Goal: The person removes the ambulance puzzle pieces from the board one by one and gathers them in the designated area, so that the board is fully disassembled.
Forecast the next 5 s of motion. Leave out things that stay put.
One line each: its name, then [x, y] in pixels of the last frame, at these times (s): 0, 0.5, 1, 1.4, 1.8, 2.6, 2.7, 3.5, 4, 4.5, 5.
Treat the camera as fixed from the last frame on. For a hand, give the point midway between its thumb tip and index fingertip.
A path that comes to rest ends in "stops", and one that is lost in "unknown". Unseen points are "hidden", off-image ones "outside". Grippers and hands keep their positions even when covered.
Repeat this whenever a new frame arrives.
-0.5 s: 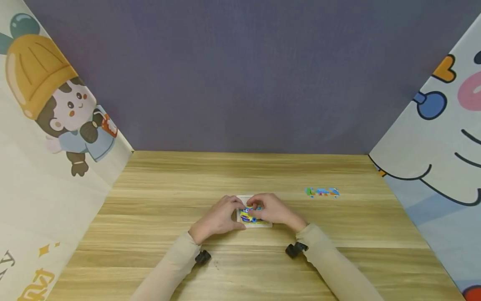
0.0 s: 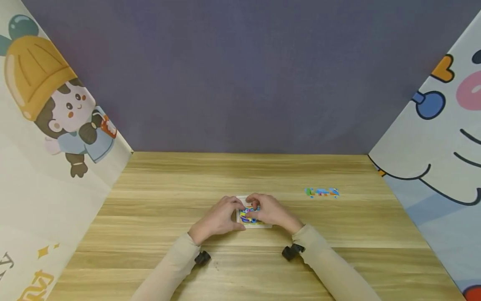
ambulance windshield puzzle piece: [243, 212] [243, 212] [244, 211] [244, 211] [244, 210] [245, 207] [245, 207] [252, 206] [258, 204] [267, 201] [284, 201]
right hand: [247, 214] [246, 218] [246, 216] [246, 216] [245, 214] [247, 211] [248, 211] [255, 209] [261, 208] [270, 204] [288, 203]

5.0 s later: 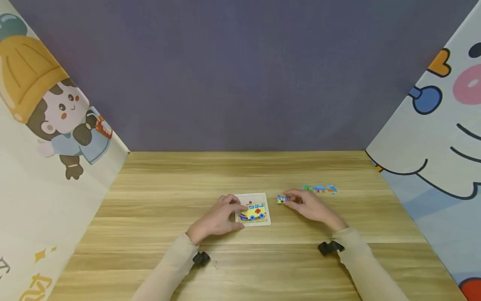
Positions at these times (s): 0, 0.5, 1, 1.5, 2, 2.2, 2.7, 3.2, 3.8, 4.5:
ambulance windshield puzzle piece: [282, 199] [298, 199] [308, 201] [311, 201] [311, 200] [311, 200] hidden hidden [312, 201] [312, 201]
right hand: [286, 200] [303, 200] [313, 202] [317, 201] [317, 200] [316, 200] [303, 203] [285, 207] [260, 208] [249, 210]

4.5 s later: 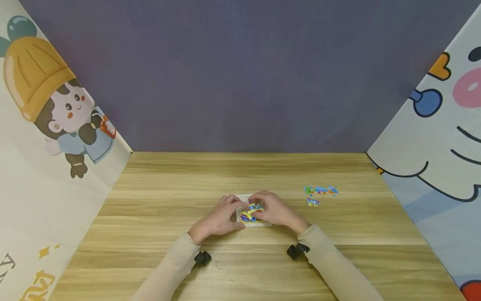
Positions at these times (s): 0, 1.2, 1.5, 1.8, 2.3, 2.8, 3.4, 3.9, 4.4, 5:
yellow ambulance side-window puzzle piece: [253, 208] [253, 208] [253, 207] [255, 205] [260, 203] [267, 203] [270, 202] [280, 200] [290, 199] [299, 199]
left hand: [248, 219] [246, 223] [246, 223] [247, 223] [249, 221] [250, 219] [259, 216] stops
right hand: [251, 210] [254, 209] [254, 209] [256, 207] [263, 205] [269, 204] [272, 203] [283, 200] [294, 198] [302, 198]

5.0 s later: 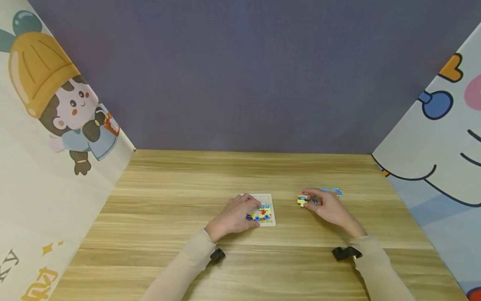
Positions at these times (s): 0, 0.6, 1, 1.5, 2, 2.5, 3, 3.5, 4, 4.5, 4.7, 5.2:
yellow ambulance side-window puzzle piece: [303, 200] [322, 200] [329, 203] stops
right hand: [306, 200] [327, 199] [333, 202] [333, 203] [329, 201] [306, 204] [286, 206] [275, 208] stops

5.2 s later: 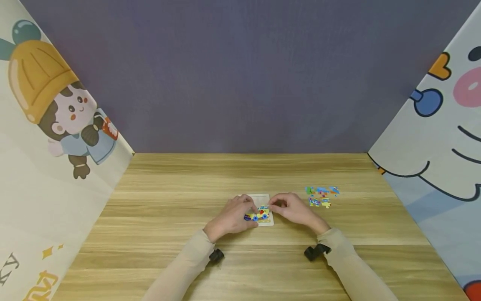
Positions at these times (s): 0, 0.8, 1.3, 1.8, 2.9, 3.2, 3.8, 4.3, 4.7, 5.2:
ambulance red-cross puzzle piece: [265, 210] [285, 205] [317, 200] [339, 203] stops
left hand: [260, 221] [259, 222] [253, 219] [247, 222] stops
right hand: [270, 209] [291, 203] [324, 196] [347, 199] [343, 201] [343, 199] [318, 198] [287, 206] [255, 214] [248, 221]

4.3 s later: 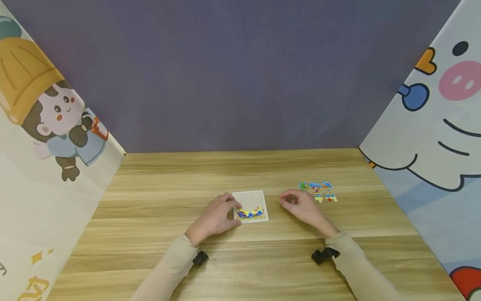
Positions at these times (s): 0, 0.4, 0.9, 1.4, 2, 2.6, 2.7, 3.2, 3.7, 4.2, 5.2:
ambulance front-bumper puzzle piece: [242, 215] [242, 215] [242, 214] [241, 213] [242, 214] [253, 207] [257, 206] [280, 205] [306, 207] [312, 208] [312, 209]
right hand: [281, 203] [250, 211] [243, 218] [243, 218] [244, 215] [257, 208] [261, 207] [284, 204] [311, 205] [317, 208] [282, 210]

